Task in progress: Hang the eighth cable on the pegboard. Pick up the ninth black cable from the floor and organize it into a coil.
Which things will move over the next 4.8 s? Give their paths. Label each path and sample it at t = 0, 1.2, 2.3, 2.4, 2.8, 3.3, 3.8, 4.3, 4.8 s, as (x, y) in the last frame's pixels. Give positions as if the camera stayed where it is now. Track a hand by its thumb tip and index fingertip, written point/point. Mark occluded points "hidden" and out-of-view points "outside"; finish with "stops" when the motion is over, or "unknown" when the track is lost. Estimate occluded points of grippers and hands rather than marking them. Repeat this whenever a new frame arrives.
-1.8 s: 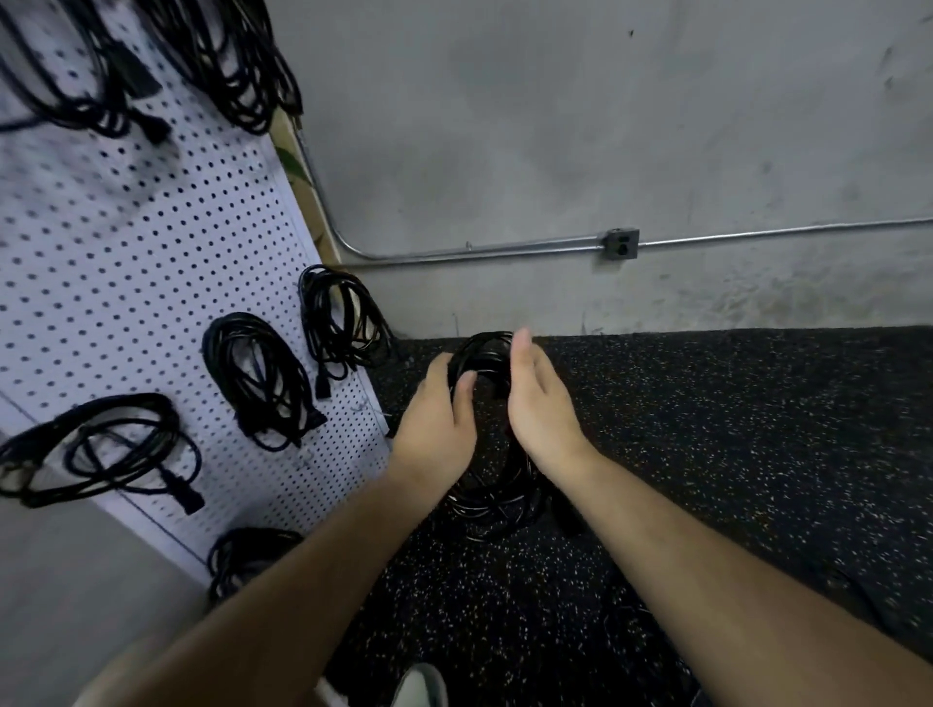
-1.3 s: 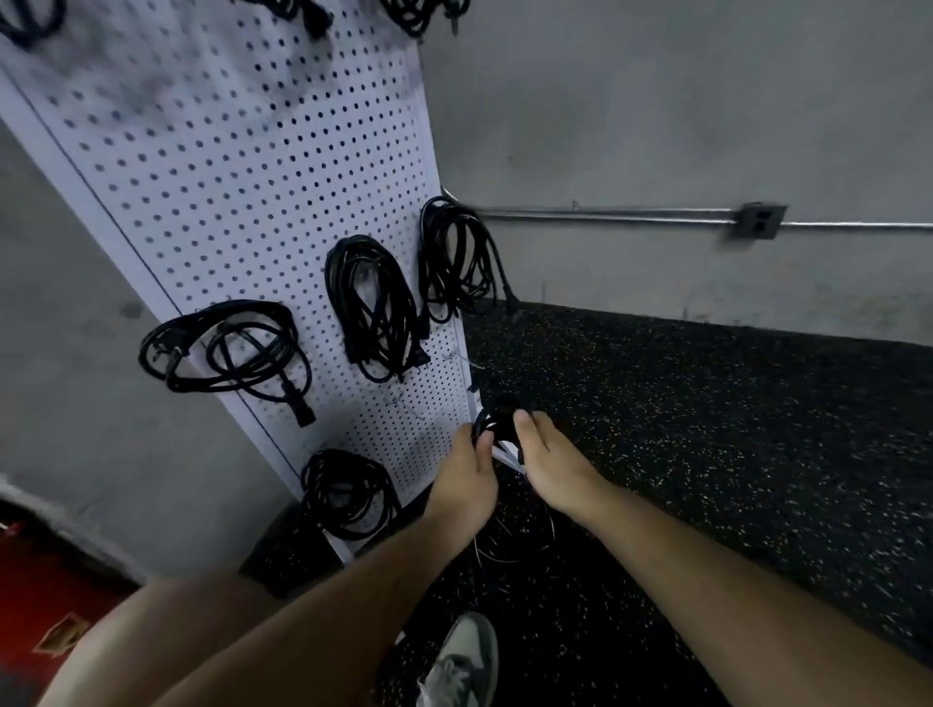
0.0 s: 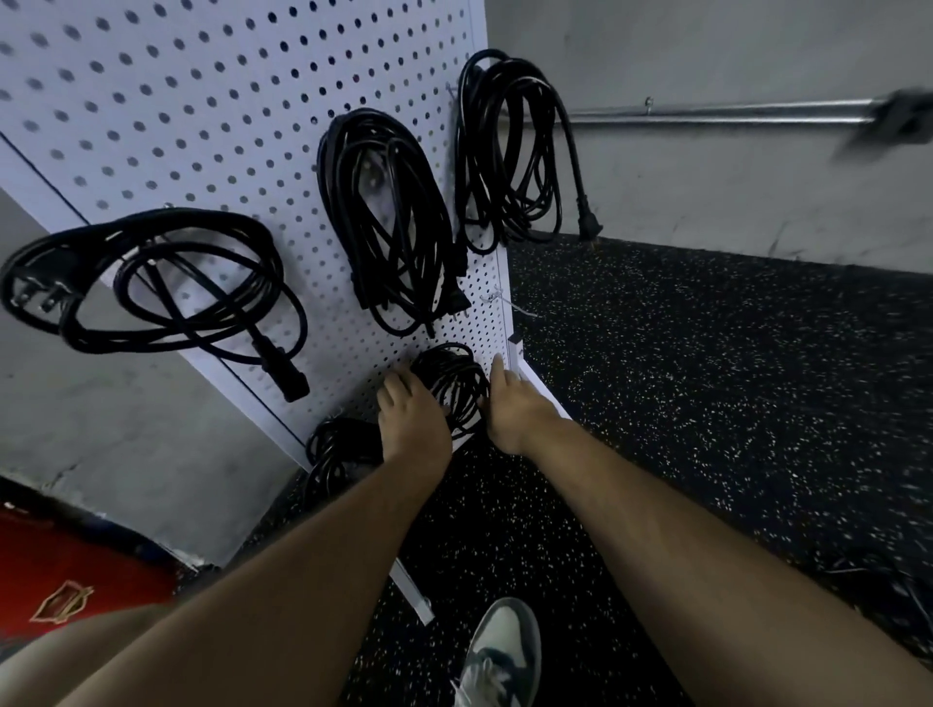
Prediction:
black power cable: (452, 388) hidden (496, 397) stops
black power cable: (875, 590) outside outside hidden hidden hidden outside outside outside
left hand: (443, 402)/(392, 363) outside/(862, 683) outside outside outside unknown
right hand: (492, 415)/(500, 353) outside/(873, 704) outside unknown

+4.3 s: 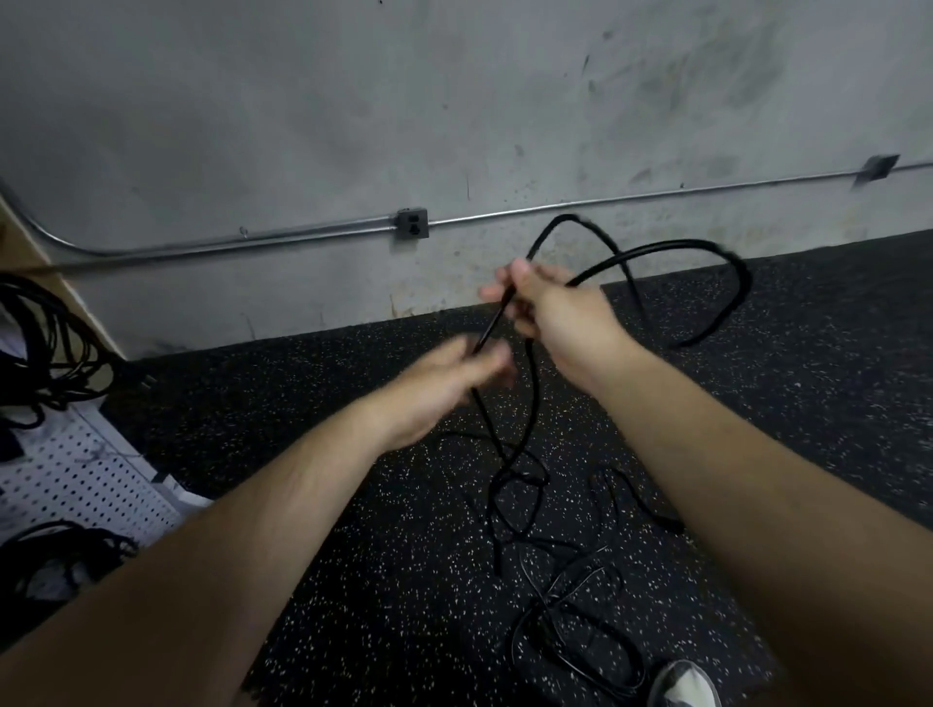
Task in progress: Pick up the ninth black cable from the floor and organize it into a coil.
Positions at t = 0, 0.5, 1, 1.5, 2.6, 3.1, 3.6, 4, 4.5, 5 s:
black power cable: (532, 379) (526, 398) (514, 387) (522, 387) (455, 357) (453, 338) (425, 356) (421, 351) (402, 342) (463, 325)
left hand: (515, 351)/(513, 351) (448, 277)/(464, 310) (453, 329)/(452, 335) (430, 303)/(444, 307) (387, 253)/(418, 246) (390, 257)/(420, 242) (428, 295)/(456, 277) (430, 296)/(449, 298) (385, 309)/(399, 338) (451, 309)/(432, 360)
right hand: (513, 266)/(493, 278) (462, 381)/(452, 362) (505, 321)/(487, 315) (513, 346)/(488, 342) (464, 384)/(456, 344) (475, 356)/(474, 360) (453, 373)/(434, 359) (435, 378)/(434, 343) (494, 334)/(476, 323) (512, 254)/(506, 274)

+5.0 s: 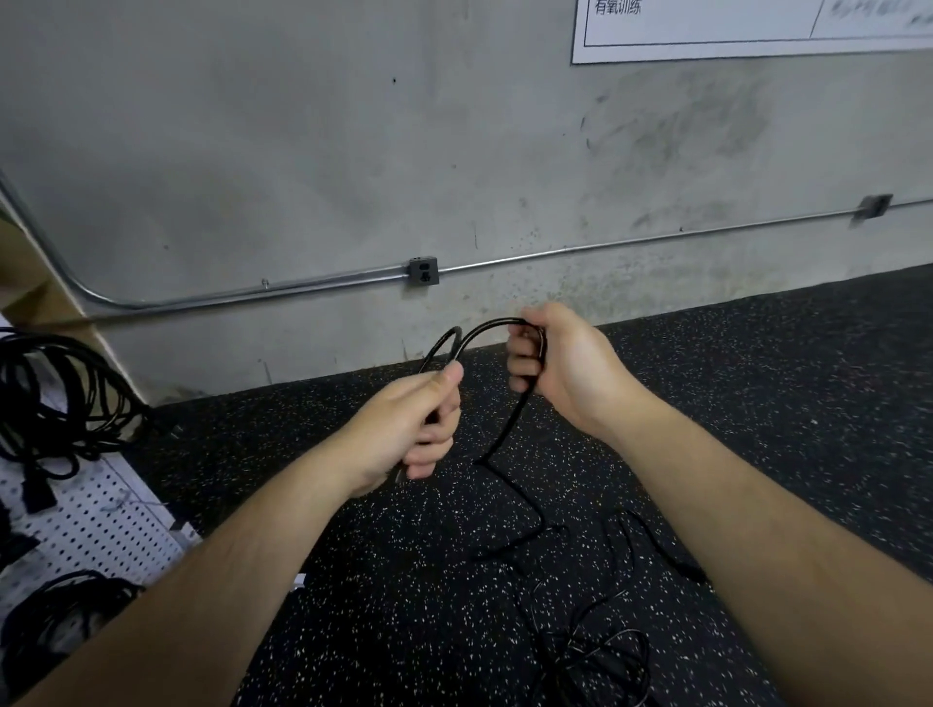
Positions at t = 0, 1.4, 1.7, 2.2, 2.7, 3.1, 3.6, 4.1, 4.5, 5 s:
black power cable: (474, 379) (470, 384) (459, 374) (418, 363) (397, 368) (427, 369) (480, 368) (473, 374) (483, 405) (476, 388)
left hand: (462, 365)/(445, 413) (461, 394)/(478, 416) (448, 376)/(464, 398) (410, 357)/(430, 378) (388, 357)/(409, 376) (433, 372)/(450, 394) (466, 388)/(461, 419) (465, 363)/(452, 402) (487, 410)/(452, 443) (430, 374)/(429, 401)
right hand: (517, 312)/(512, 331) (501, 300)/(477, 315) (503, 294)/(498, 307) (466, 464)/(471, 475) (507, 443)/(515, 461) (449, 423)/(462, 432) (478, 334)/(496, 299) (528, 327)/(499, 301) (486, 395)/(471, 332) (526, 355)/(534, 365)

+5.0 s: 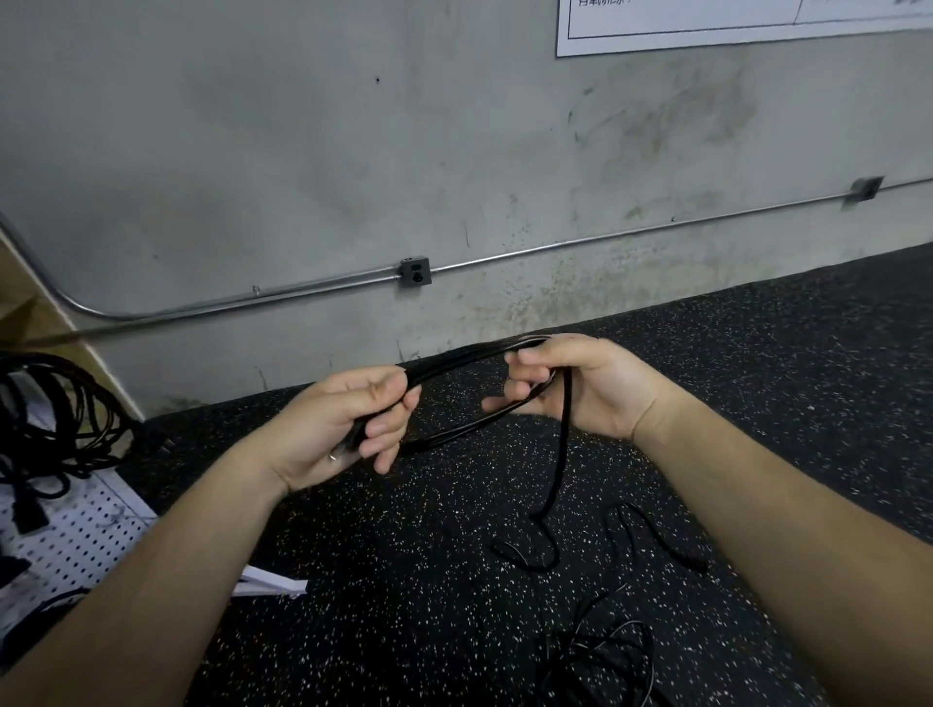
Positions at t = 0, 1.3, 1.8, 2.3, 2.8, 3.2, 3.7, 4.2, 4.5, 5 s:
black power cable: (464, 394) (467, 406) (454, 410) (453, 403) (453, 405) (396, 351) (324, 351) (368, 363) (384, 366) (330, 347)
left hand: (416, 382)/(418, 408) (431, 415)/(454, 437) (454, 384)/(464, 406) (441, 390)/(445, 404) (448, 387)/(473, 401) (359, 319)/(366, 317) (286, 310)/(297, 308) (377, 337)/(401, 343) (416, 359)/(433, 361) (357, 330)/(379, 327)
right hand: (514, 358)/(522, 368) (495, 329)/(499, 358) (473, 336)/(461, 380) (467, 350)/(459, 376) (477, 326)/(463, 345) (437, 444)/(423, 452) (457, 426)/(464, 444) (420, 487)/(432, 493) (436, 448)/(478, 433) (507, 429)/(474, 438)

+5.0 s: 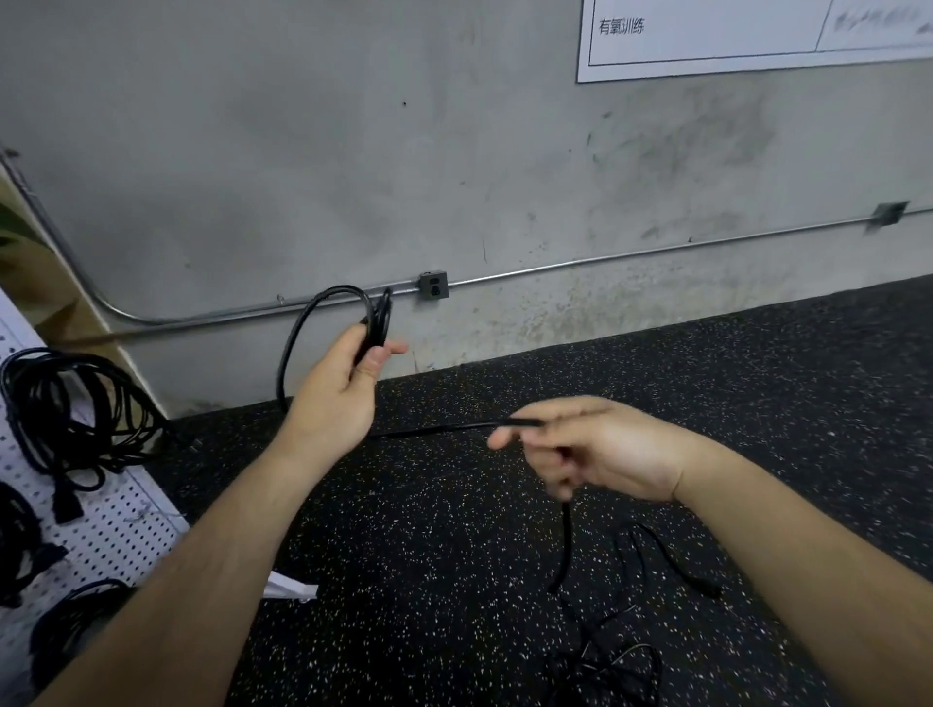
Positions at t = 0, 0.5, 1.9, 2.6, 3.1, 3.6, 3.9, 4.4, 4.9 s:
black power cable: (357, 357) (465, 417) (475, 412) (455, 409) (357, 365) (418, 406) (463, 427) (446, 414) (468, 456)
left hand: (382, 342)/(402, 340) (473, 396)/(481, 412) (425, 366)/(432, 388) (423, 343)/(432, 363) (306, 306)/(325, 323) (433, 374)/(450, 380) (480, 391)/(484, 425) (418, 337)/(427, 374) (460, 361)/(446, 399)
right hand: (522, 441)/(490, 449) (487, 355)/(510, 364) (507, 346)/(520, 382) (485, 390)/(463, 423) (500, 504)/(503, 502) (463, 469)/(463, 448) (457, 438)/(505, 398) (511, 397)/(507, 413) (470, 404)/(485, 425)

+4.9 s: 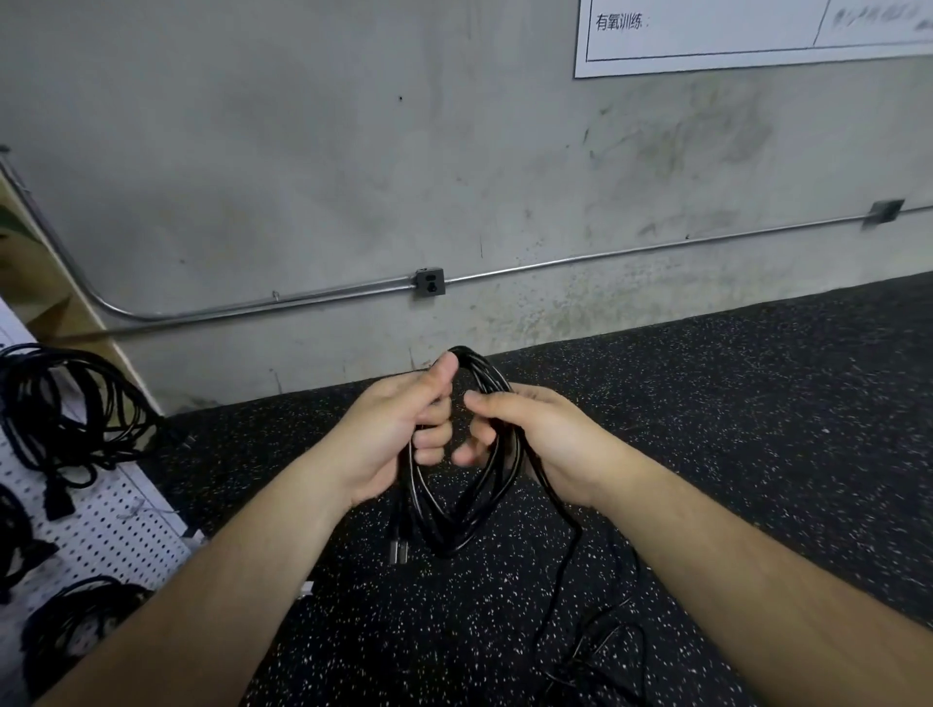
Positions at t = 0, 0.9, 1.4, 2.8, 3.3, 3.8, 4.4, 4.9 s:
black power cable: (459, 452) (454, 439) (463, 431) (366, 328) (387, 327) (448, 357) (459, 356) (505, 380)
left hand: (451, 356)/(438, 395) (448, 362)/(436, 378) (455, 358)/(447, 363) (349, 334)/(371, 341) (384, 335)/(401, 350) (440, 364)/(446, 388) (437, 359)/(448, 389) (489, 377)/(489, 419)
right hand: (462, 400)/(476, 421) (487, 376)/(473, 428) (496, 360)/(485, 414) (500, 390)/(483, 380) (442, 449)/(440, 447) (436, 425)/(462, 396) (507, 340)/(524, 343) (517, 326)/(515, 329)

